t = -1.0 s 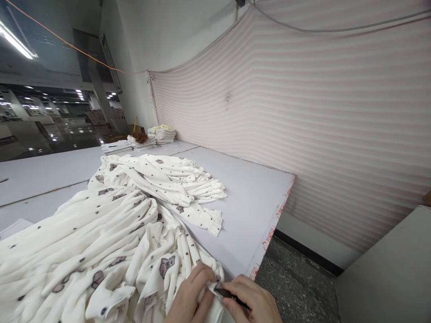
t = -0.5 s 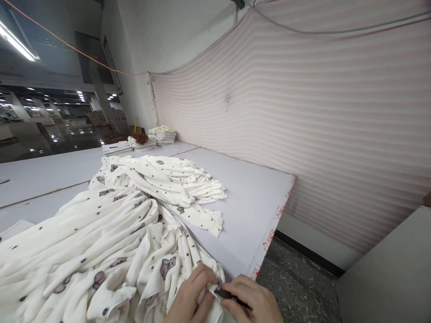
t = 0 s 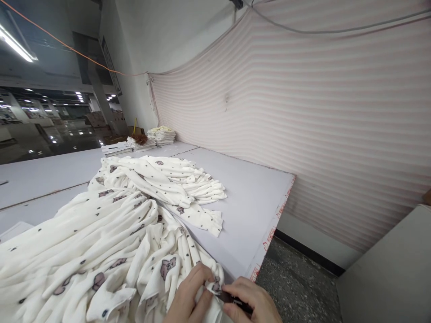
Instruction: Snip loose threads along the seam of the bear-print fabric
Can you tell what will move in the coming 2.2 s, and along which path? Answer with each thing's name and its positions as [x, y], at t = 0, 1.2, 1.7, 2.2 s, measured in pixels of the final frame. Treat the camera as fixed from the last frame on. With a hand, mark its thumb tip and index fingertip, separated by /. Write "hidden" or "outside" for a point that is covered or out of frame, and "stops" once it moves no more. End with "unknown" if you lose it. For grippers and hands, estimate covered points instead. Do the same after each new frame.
black thread snips: [232, 300] [225, 284] [223, 280] [222, 283]
left hand: [211, 283]/[212, 290] [209, 285]/[208, 283] [208, 272]/[201, 284] [207, 275]/[208, 283]
right hand: [224, 303]/[217, 295] [213, 278]/[212, 283] [213, 267]/[213, 279] [216, 280]/[210, 270]

